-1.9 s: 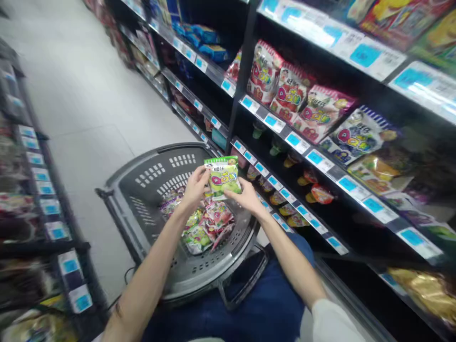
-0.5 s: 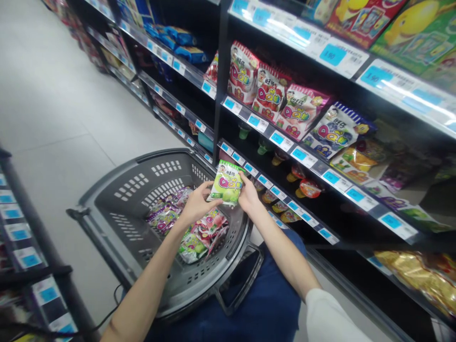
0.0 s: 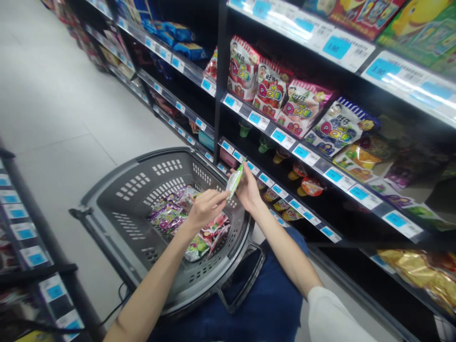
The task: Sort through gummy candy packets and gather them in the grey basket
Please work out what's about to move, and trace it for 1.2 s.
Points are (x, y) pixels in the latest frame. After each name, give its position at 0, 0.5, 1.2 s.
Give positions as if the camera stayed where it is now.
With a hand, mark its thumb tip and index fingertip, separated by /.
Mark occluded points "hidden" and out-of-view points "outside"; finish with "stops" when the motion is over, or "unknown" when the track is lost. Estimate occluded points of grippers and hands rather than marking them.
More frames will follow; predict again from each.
left hand: (224, 200)/(230, 194) (230, 210)/(244, 205) (227, 207)/(241, 203)
right hand: (243, 163)/(236, 168) (249, 162)/(227, 166) (248, 160)/(224, 165)

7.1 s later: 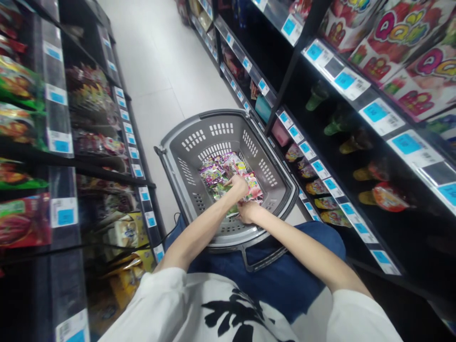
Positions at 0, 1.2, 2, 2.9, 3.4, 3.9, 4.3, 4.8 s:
green gummy candy packet: hidden (270, 166) (283, 156) (288, 159) (290, 159) (293, 172) (293, 178) (276, 153)
right hand: (240, 217)/(240, 211) (281, 142)/(278, 149) (307, 132)/(300, 141) (316, 132)/(302, 140) (325, 133)/(307, 144) (317, 135)/(312, 152) (314, 133)/(312, 156) (311, 125)/(296, 144)

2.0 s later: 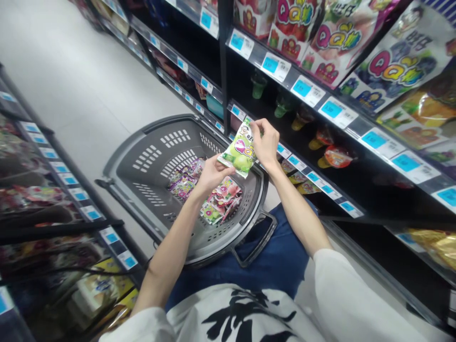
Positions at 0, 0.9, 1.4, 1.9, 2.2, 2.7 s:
green gummy candy packet: (241, 148) (246, 149) (247, 148) (253, 160) (255, 166) (232, 147)
left hand: (239, 170)/(233, 161) (241, 170)/(239, 170) (238, 169)/(236, 167) (240, 176)/(242, 176) (249, 186)/(248, 187) (217, 152)/(215, 165)
right hand: (252, 119)/(252, 130) (260, 117)/(253, 128) (268, 116)/(258, 130) (263, 119)/(265, 136) (260, 119)/(265, 140) (254, 112)/(249, 133)

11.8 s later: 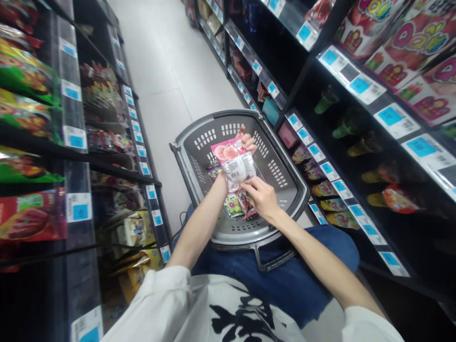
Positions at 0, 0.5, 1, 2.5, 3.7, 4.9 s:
pink peach gummy candy packet: (234, 161) (240, 161) (247, 155) (281, 162) hidden (234, 176)
right hand: (249, 188)/(238, 185) (244, 185)/(246, 183) (256, 172)/(258, 178) (267, 165)/(284, 157) (263, 197)/(260, 194) (255, 201)/(255, 198)

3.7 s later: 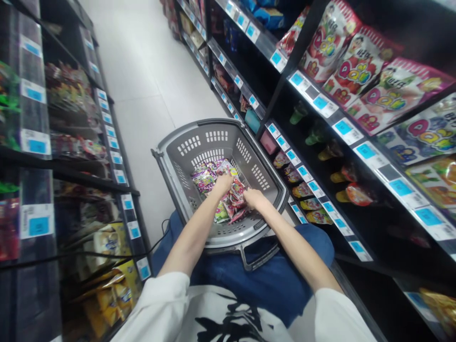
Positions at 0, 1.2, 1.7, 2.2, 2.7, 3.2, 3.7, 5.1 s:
yellow gummy candy packet: hidden (228, 172) (235, 166) (245, 157) (274, 157) (279, 159) (278, 159) (267, 158)
right hand: (247, 200)/(245, 197) (240, 204)/(240, 201) (241, 202)/(242, 199) (252, 159)/(251, 160) (287, 146)/(284, 147) (297, 145)/(293, 148) (297, 146)/(294, 148) (290, 148)/(287, 147)

